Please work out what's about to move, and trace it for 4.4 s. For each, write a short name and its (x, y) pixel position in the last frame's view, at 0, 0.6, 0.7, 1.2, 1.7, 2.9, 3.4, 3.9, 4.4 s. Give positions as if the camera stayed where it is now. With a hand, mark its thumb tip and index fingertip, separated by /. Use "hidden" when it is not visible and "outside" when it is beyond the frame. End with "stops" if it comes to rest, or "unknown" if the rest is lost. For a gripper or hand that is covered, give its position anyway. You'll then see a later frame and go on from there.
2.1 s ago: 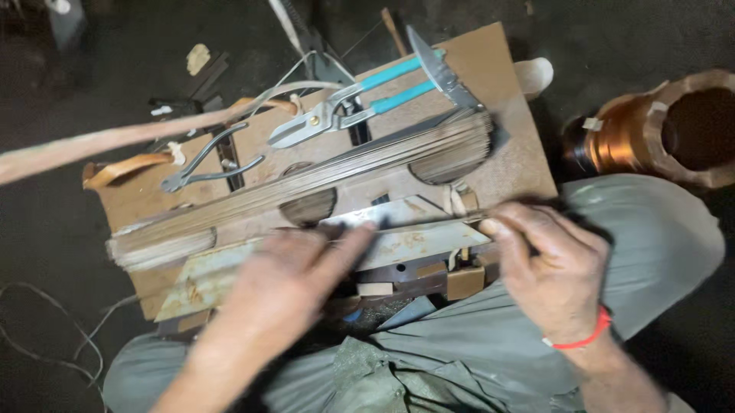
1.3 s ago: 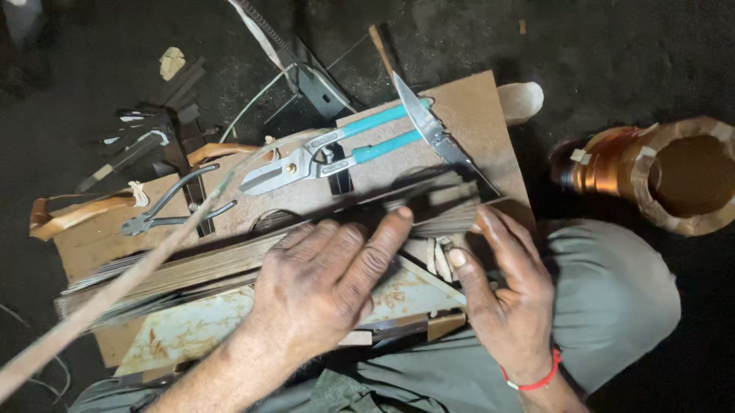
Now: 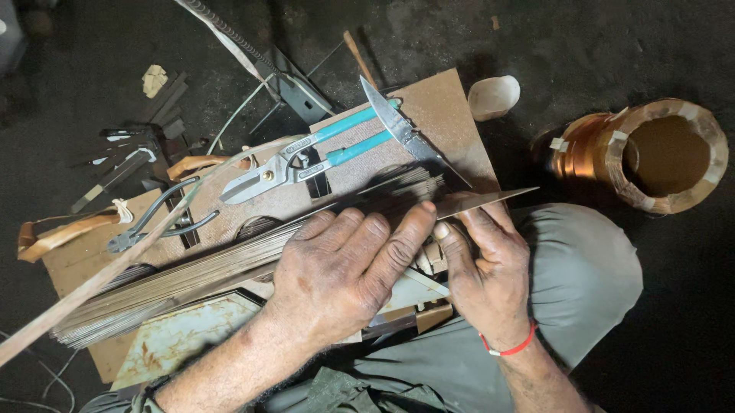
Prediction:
long thin steel lamination sheet: (333, 250) (280, 259) (261, 265) (243, 277) (255, 266) (292, 263) (277, 260) (294, 260) (292, 256)
left hand: (393, 264)/(424, 200) (388, 243)/(414, 192) (385, 242)/(407, 195) (186, 312)/(174, 293) (178, 306)/(169, 275) (189, 293)/(169, 292) (212, 260)/(186, 265) (203, 281)/(183, 273) (211, 278)/(187, 275)
right hand: (445, 227)/(444, 200) (460, 232)/(458, 220) (443, 206)/(440, 200) (437, 212)/(434, 220) (441, 212)/(442, 201) (492, 216)/(483, 225) (455, 232)/(446, 209) (497, 214)/(488, 217) (488, 227)/(484, 226)

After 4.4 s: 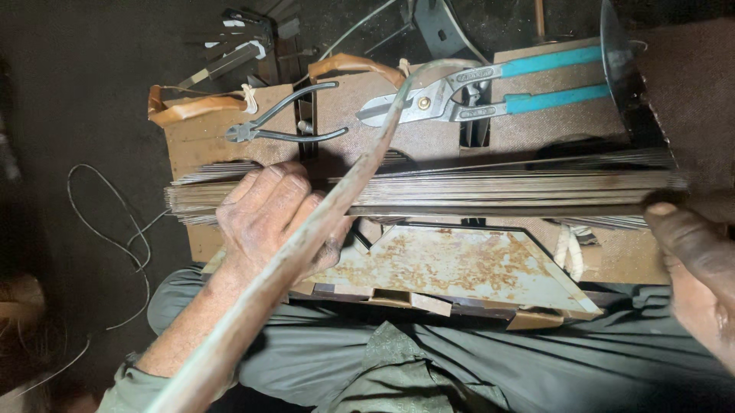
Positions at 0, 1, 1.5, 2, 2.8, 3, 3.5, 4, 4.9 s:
long thin steel lamination sheet: (413, 210) (402, 204) (400, 197) (394, 185) hidden hidden hidden hidden hidden
long thin steel lamination sheet: (373, 266) (373, 266) (373, 266) (373, 266) (378, 278) (381, 280) (367, 294) (328, 255) (263, 214)
left hand: (344, 212)/(322, 202) (324, 216)/(318, 213) (317, 213)/(312, 204) (323, 202)/(312, 197) (338, 298)/(341, 265) (351, 276)/(348, 258) (351, 305)/(344, 280) (192, 271)/(199, 262) (223, 236)/(165, 214)
right hand: (652, 242)/(636, 238) (621, 247)/(600, 206) (597, 231)/(594, 209) (574, 206)/(568, 184) (417, 300)/(380, 248) (416, 303)/(379, 254) (406, 319)/(362, 270) (443, 261)/(417, 226) (273, 235)/(226, 200)

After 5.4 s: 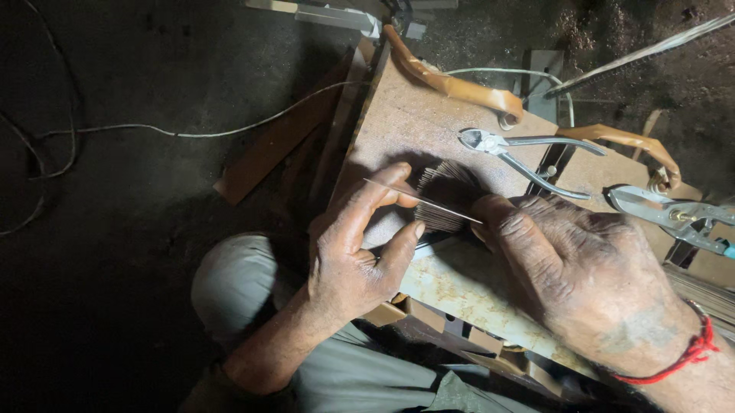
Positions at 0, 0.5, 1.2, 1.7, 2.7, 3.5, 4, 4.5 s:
long thin steel lamination sheet: (557, 252) (555, 234) (567, 253) (568, 252) (571, 251) (579, 250) (572, 241) (580, 242)
left hand: (414, 227)/(401, 166) (398, 191)/(391, 132) (357, 165)/(343, 183) (402, 168)/(375, 167) (397, 174)/(370, 163) (397, 172)/(371, 161) (403, 170)/(378, 157) (407, 162)/(381, 157)
right hand: (517, 250)/(495, 205) (520, 235)/(504, 171) (664, 303)/(703, 309) (648, 297)/(686, 294) (636, 288)/(683, 298) (644, 284)/(694, 304) (634, 273)/(682, 286) (637, 270)/(679, 291)

